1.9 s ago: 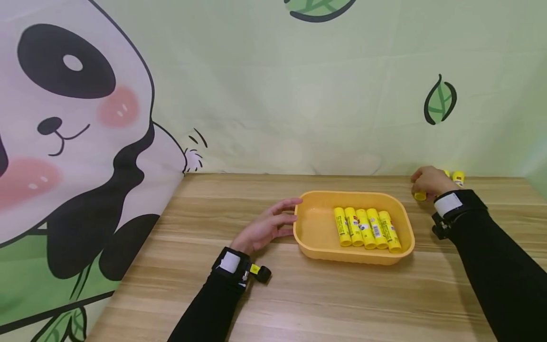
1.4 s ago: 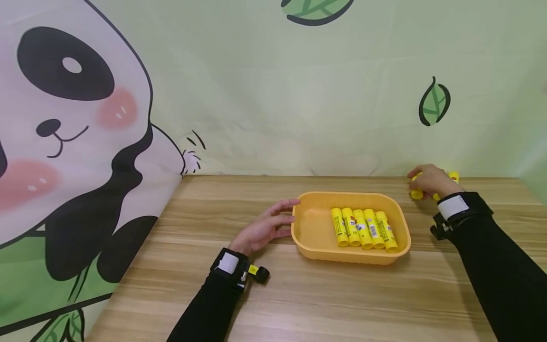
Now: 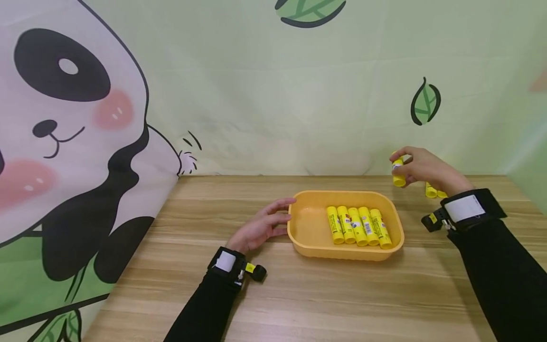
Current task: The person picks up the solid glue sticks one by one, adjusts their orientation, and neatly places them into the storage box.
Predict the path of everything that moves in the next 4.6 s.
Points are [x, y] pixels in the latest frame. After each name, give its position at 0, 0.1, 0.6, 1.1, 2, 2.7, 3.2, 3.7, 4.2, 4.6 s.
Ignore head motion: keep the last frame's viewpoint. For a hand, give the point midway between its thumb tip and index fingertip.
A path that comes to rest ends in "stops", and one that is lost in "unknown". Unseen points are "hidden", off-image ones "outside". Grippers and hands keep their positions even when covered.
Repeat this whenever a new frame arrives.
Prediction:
yellow glue stick: [398, 172] [397, 171] [389, 171] [375, 176] [347, 191] [329, 206] [328, 216] [327, 224] [325, 230] [324, 230]
right hand: [378, 167] [377, 166] [369, 168] [357, 174] [329, 188] [314, 208] [312, 215] [311, 220] stops

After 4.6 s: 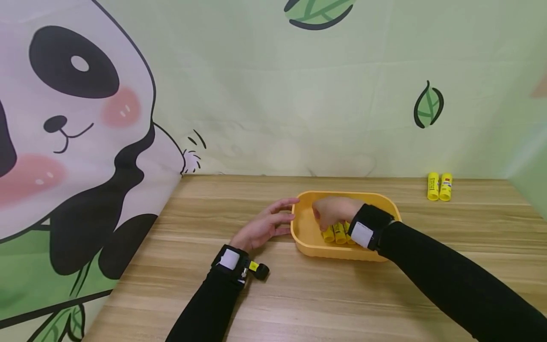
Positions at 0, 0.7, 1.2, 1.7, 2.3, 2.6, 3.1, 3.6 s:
right hand: [312, 221] [310, 223] [308, 221] [309, 207] [340, 178] [366, 168] [387, 168] [411, 169]

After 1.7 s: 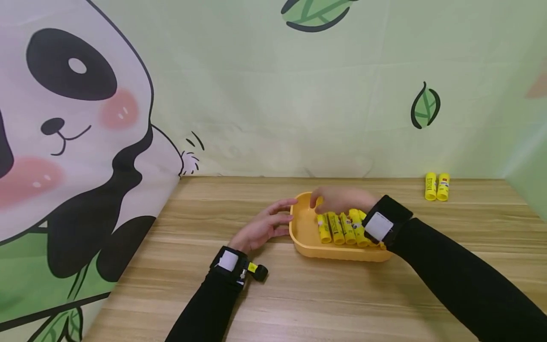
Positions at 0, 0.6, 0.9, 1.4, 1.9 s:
right hand: [308, 208] [338, 179] [364, 169] [385, 169] [409, 169]

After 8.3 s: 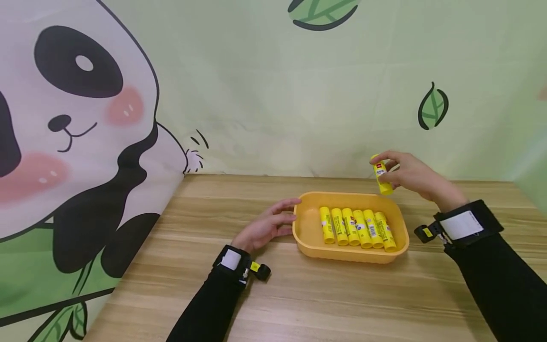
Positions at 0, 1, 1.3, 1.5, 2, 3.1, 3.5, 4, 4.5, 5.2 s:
yellow glue stick with red logo: [382, 175] [343, 195] [333, 201] [330, 206] [324, 216] [319, 230] [319, 231] [318, 231] [319, 230] [318, 224]
right hand: [363, 171] [325, 192] [317, 197] [314, 202] [306, 210] [304, 222] [304, 223] [305, 222] [304, 223] [306, 207]

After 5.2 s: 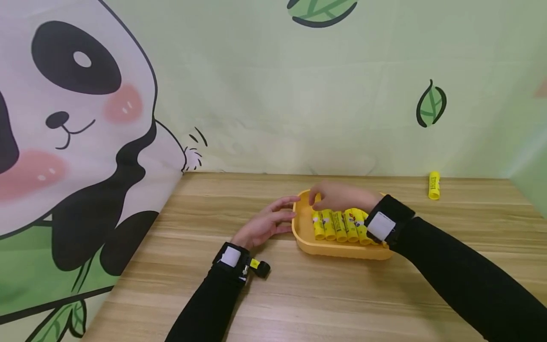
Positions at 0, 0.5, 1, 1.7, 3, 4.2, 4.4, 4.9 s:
right hand: [306, 204] [322, 181] [359, 160] [400, 156] unknown

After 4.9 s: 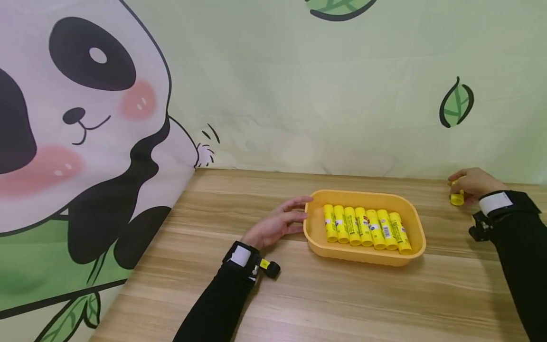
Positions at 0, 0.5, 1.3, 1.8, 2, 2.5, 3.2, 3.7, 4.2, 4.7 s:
yellow glue stick: hidden [451, 188] [434, 182] [417, 180] [406, 183] [380, 191] [350, 202] [337, 211] [324, 218] [322, 223]

